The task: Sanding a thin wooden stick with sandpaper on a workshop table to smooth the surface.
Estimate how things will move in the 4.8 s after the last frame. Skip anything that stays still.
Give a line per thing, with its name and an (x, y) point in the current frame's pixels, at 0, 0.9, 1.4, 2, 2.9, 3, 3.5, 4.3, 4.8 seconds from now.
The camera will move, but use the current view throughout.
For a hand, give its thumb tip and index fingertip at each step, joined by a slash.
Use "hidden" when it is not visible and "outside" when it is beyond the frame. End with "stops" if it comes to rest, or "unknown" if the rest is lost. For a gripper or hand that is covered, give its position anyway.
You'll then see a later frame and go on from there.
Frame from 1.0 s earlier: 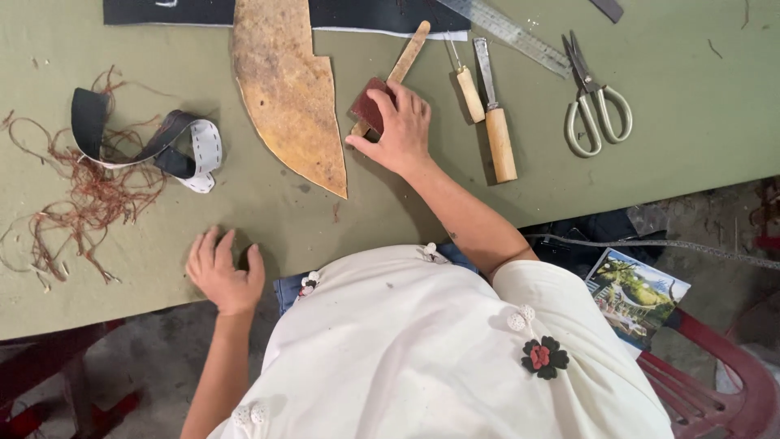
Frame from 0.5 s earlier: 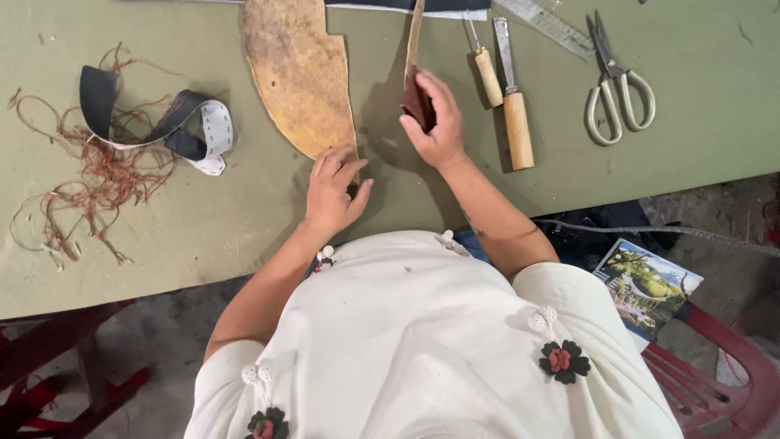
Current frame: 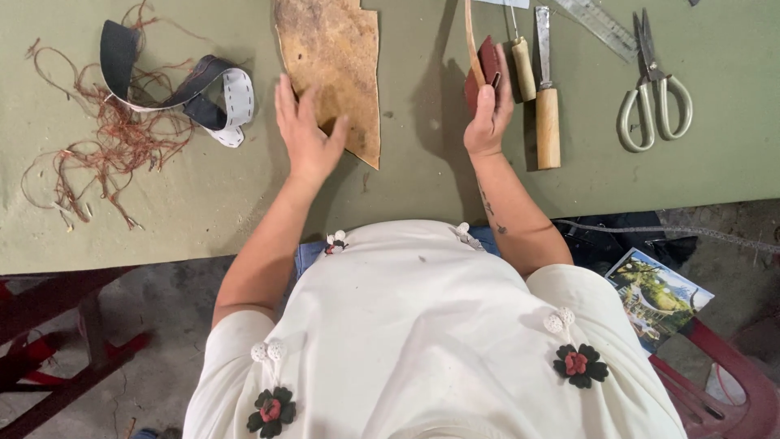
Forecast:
dark red folded sandpaper: (484, 73) (453, 85) (481, 72) (482, 65) (470, 71) (478, 63) (459, 80) (472, 79) (462, 88)
thin flat wooden stick: (472, 37) (464, 15) (441, 74) stops
tan curved pattern piece: (331, 59) (354, 58) (353, 78) (330, 9) (393, 75) (396, 77) (397, 76) (296, 85) (370, 117)
left hand: (344, 116)/(321, 84) (333, 32)/(331, 17) (308, 18)/(309, 44) (311, 55)/(317, 3) (378, 138)/(391, 93) (379, 140)/(391, 93) (378, 136)/(389, 94) (265, 74)/(252, 48) (298, 88)/(290, 79)
right hand: (489, 86)/(500, 49) (435, 100)/(456, 58) (485, 86)/(491, 50) (487, 85)/(497, 47) (448, 95)/(474, 55) (457, 84)/(483, 46) (436, 102)/(461, 66) (461, 95)/(480, 68) (460, 98)/(478, 71)

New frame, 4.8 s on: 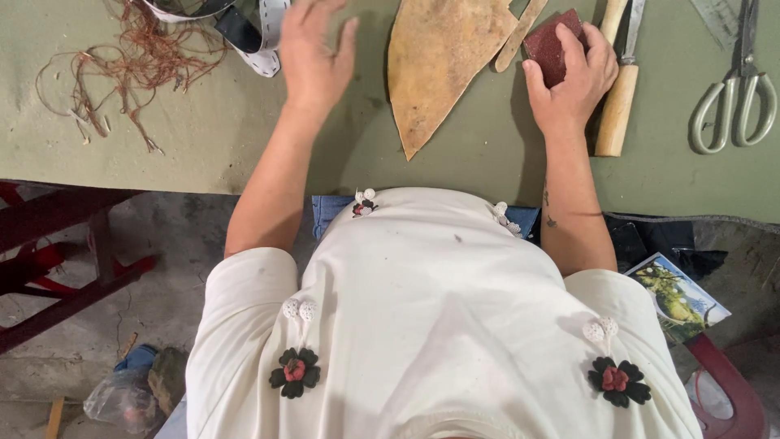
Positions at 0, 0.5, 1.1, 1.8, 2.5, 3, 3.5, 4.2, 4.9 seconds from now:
dark red folded sandpaper: (552, 45) (559, 46) (571, 61) stops
black fabric strip with white backing: (213, 12) outside (319, 7) (422, 79) (413, 22) (432, 31) (428, 89) (522, 102) (398, 70)
left hand: (351, 17)/(344, 4) outside (327, 3)/outside (414, 47)/(424, 23) outside outside (459, 76)/(463, 73) (410, 151)/(400, 154) (233, 57)/(231, 40)
right hand: (527, 60)/(557, 30) (531, 56)/(560, 29) (517, 76)/(557, 41) (448, 141)/(441, 148) (598, 74)/(596, 78) (639, 69)/(640, 70) (473, 128)/(490, 65) (691, 63)/(707, 40) (557, 74)/(555, 79)

